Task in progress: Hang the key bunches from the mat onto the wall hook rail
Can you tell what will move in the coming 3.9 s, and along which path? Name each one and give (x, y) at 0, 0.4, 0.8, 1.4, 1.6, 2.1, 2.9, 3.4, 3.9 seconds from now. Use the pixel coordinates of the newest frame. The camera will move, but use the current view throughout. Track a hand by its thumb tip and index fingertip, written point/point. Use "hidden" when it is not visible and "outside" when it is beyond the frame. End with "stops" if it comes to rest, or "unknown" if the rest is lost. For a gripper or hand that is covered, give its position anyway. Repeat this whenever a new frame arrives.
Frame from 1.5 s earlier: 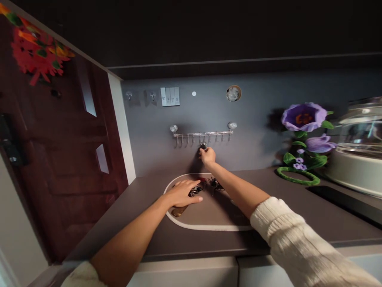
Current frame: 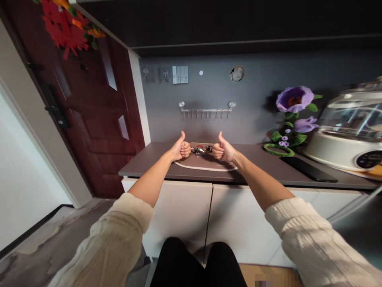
left hand: (182, 131)/(181, 147) (177, 136)/(178, 152) (185, 133)/(184, 146) (191, 142)/(192, 143) (193, 146)/(194, 147) (193, 146)/(194, 149) (190, 138)/(192, 139) (193, 139)/(195, 141) (191, 137)/(192, 140)
right hand: (221, 132)/(223, 148) (225, 138)/(225, 153) (219, 136)/(217, 151) (203, 139)/(201, 135) (203, 143)/(199, 139) (202, 144)/(198, 141) (195, 145)/(195, 142) (194, 144)/(195, 143) (198, 138)/(197, 139)

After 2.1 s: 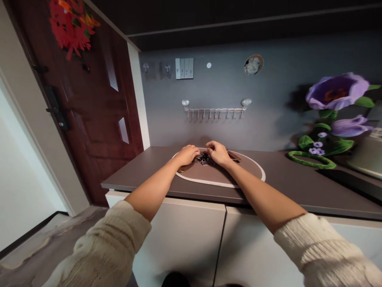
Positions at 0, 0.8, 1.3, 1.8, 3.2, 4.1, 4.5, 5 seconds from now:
key bunch with pink loop strap: (196, 153) (195, 149) (198, 148) (199, 147) (196, 152) (189, 131) (185, 124) (187, 126)
left hand: (199, 152)/(200, 156) (195, 142)/(197, 144) (199, 143)/(201, 146) (196, 141)/(198, 144) (200, 140)/(199, 142) (181, 132)/(184, 135) (177, 133)/(180, 135) (176, 133)/(179, 135)
right hand: (210, 149)/(205, 146) (201, 150)/(201, 147) (200, 149)/(201, 148) (205, 142)/(204, 143) (204, 143)/(204, 144) (195, 122)/(196, 125) (191, 117)/(190, 118) (191, 119)/(191, 121)

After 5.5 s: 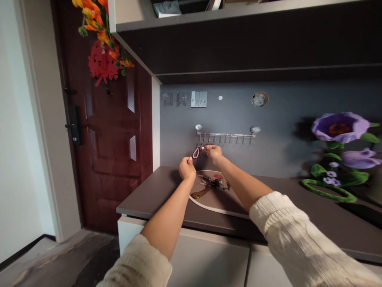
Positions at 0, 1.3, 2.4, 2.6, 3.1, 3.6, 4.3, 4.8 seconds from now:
key bunch with brown strap: (202, 192) (202, 192) (201, 187) (202, 186) (203, 181) (204, 181) (207, 181) (208, 169)
left hand: (190, 157)/(192, 160) (213, 183)/(211, 184) (210, 175)/(210, 178) (210, 173)/(209, 174) (210, 167)/(209, 168) (212, 166)/(210, 167) (213, 169)/(212, 169) (200, 162)/(201, 164)
right hand: (206, 147)/(204, 148) (216, 179)/(215, 180) (216, 179)/(215, 180) (217, 178)/(215, 180) (214, 175)/(213, 174) (215, 172)/(214, 172) (217, 168)/(218, 169) (214, 158)/(215, 159)

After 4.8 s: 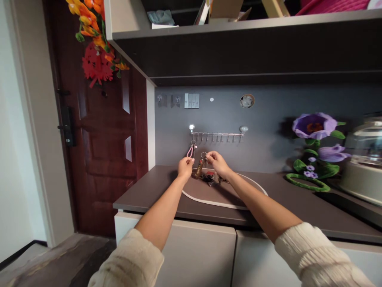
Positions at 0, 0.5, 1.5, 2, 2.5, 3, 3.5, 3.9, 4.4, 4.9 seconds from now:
key bunch with brown strap: (201, 166) (197, 152) stops
left hand: (193, 159)/(194, 161) (188, 160)/(190, 162) (187, 160)/(189, 162) (187, 161)/(188, 163) (187, 162)/(188, 163) (192, 166)/(194, 167) (196, 172)/(198, 171) (199, 174)/(201, 174) (198, 170)/(199, 171) (198, 165)/(200, 167)
right hand: (206, 155)/(207, 157) (203, 141)/(201, 143) (202, 142)/(200, 144) (202, 144)/(201, 145) (207, 142)/(205, 144) (209, 160)/(208, 162) (209, 173)/(206, 173) stops

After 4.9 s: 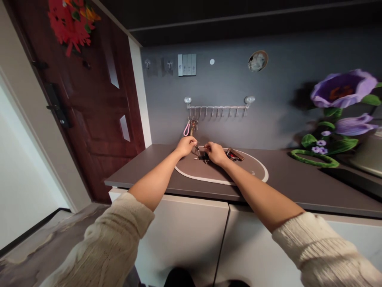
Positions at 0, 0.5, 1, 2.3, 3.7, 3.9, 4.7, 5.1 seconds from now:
silver key bunch: (197, 149) (200, 149) (202, 149) (206, 127) hidden hidden (199, 125) (199, 125)
left hand: (196, 142)/(198, 144) (198, 140)/(200, 140) (202, 141)/(203, 141) (195, 142)/(198, 144) (192, 144)/(195, 146) (193, 144)/(195, 146) (201, 152)/(204, 152) (202, 157)/(208, 157)
right hand: (207, 149)/(204, 148) (203, 144)/(202, 145) (204, 143)/(204, 144) (209, 122)/(209, 123) unknown

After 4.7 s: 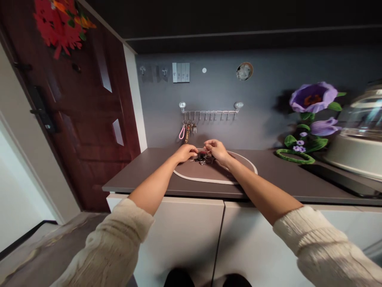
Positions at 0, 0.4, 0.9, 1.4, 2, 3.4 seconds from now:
black-headed key bunch: hidden (201, 158) (201, 158) (198, 154) (199, 149) (201, 150)
left hand: (196, 154)/(199, 154) (197, 159)/(203, 159) (199, 158)/(202, 159) (198, 149)/(198, 152) (197, 143)/(198, 145) (200, 148)/(199, 151)

